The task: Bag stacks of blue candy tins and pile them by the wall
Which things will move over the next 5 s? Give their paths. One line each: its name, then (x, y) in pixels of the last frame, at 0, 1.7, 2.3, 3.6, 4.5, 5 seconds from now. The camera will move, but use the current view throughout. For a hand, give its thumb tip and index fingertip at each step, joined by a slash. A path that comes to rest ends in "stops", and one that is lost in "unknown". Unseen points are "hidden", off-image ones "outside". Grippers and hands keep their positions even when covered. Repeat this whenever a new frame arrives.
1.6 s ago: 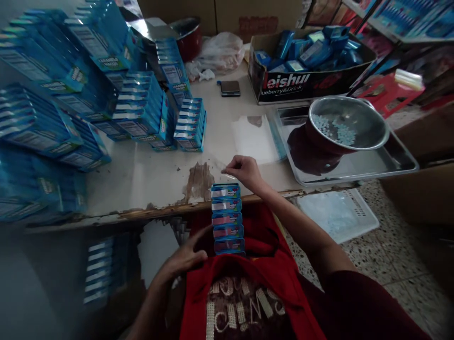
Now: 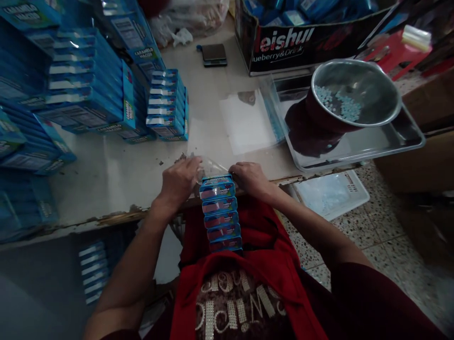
stack of blue candy tins: (221, 212) (220, 209) (226, 216) (223, 175) (203, 188) (71, 168)
clear plastic bag: (213, 165) (207, 163) (224, 202) (222, 170) (201, 182) (64, 162)
left hand: (197, 167)/(201, 166) (200, 200)/(201, 204) unknown
right hand: (234, 174)/(232, 175) (238, 200)/(235, 206) (253, 251)/(253, 245) (242, 207)/(238, 199) (207, 191)/(206, 166) unknown

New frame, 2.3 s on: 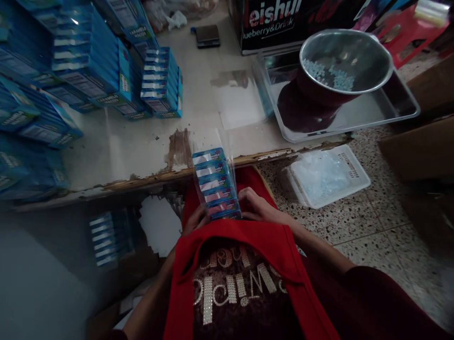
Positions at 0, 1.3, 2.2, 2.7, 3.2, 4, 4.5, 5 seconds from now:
stack of blue candy tins: (216, 184) (213, 147) (191, 153) (74, 135) (86, 130) stops
stack of blue candy tins: (162, 83) (162, 83) (162, 83) (162, 83) (162, 83) (170, 101) (205, 163) (213, 180)
clear plastic bag: (213, 170) (212, 142) (189, 148) (68, 129) (83, 126) stops
clear plastic bag: hidden hidden hidden hidden (237, 100) (236, 95) (236, 97) (224, 87)
right hand: (240, 213)/(240, 209) (231, 177)/(228, 170) (192, 151)/(195, 134) unknown

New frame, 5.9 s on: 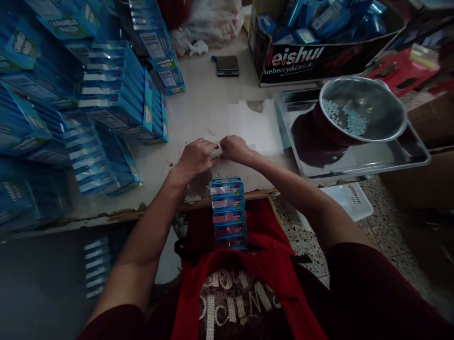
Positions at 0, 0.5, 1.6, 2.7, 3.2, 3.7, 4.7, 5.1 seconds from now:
stack of blue candy tins: (229, 214) (229, 214) (229, 214) (228, 211) (232, 216) (232, 209) (222, 171) (225, 174)
clear plastic bag: (221, 140) (225, 137) (225, 143) (219, 142) (230, 176) (234, 203) (223, 168) (226, 172)
left hand: (216, 157)/(219, 148) (210, 153)/(209, 156) (207, 183)/(207, 188) (205, 192)/(207, 196) (216, 221)/(216, 224) (223, 239)/(229, 228) (225, 209)/(203, 190) (215, 216)/(214, 217)
right hand: (225, 155)/(223, 150) (216, 158)/(224, 155) (246, 180)/(245, 186) (246, 191)/(243, 195) (250, 225)/(252, 231) (254, 242)/(253, 234) (241, 205)/(243, 193) (254, 207)/(250, 209)

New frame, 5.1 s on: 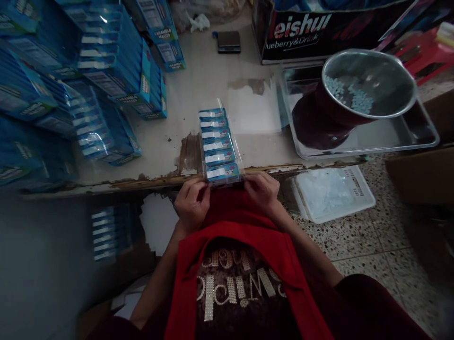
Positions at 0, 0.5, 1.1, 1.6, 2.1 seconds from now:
stack of blue candy tins: (219, 146) (219, 146) (219, 147) (213, 147) outside
clear plastic bag: (219, 142) (218, 142) (218, 142) (214, 143) outside
left hand: (208, 185)/(207, 186) (216, 181)/(206, 166) (216, 182)/(213, 171) (209, 155)/(205, 133) (23, 124)/(41, 119)
right hand: (247, 180)/(242, 182) (233, 181)/(239, 155) (233, 181)/(236, 159) (227, 160)/(228, 138) (64, 123)/(53, 83)

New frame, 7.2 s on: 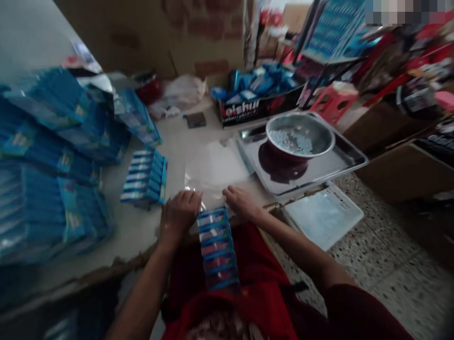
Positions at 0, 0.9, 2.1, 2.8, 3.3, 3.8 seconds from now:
stack of blue candy tins: (218, 249) (218, 249) (219, 243) (211, 245) (204, 213) (207, 207)
clear plastic bag: (209, 178) (200, 179) (205, 178) (208, 236) (204, 210) (207, 201)
left hand: (198, 197)/(199, 198) (192, 215)/(194, 216) (196, 228)/(197, 231) (208, 290)/(212, 287) (196, 272)/(187, 262) (210, 248)/(196, 229)
right hand: (227, 198)/(224, 197) (230, 207)/(227, 211) (231, 221)/(228, 224) (245, 279)/(251, 284) (225, 260)/(222, 231) (221, 250)/(224, 222)

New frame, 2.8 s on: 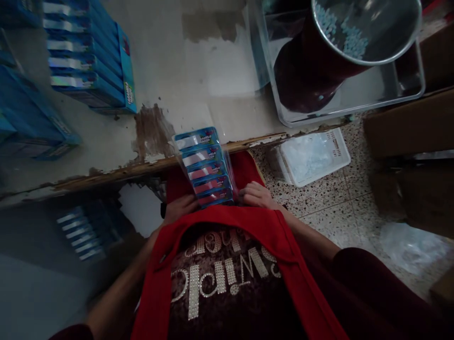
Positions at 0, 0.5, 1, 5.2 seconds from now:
stack of blue candy tins: (204, 168) (197, 130) (201, 125) outside
clear plastic bag: (201, 159) (198, 121) (203, 113) outside
left hand: (201, 202)/(205, 200) (189, 187)/(179, 179) (203, 169)/(187, 149) unknown
right hand: (238, 198)/(242, 202) (220, 181)/(219, 152) (216, 172)/(221, 145) (215, 68)/(234, 68)

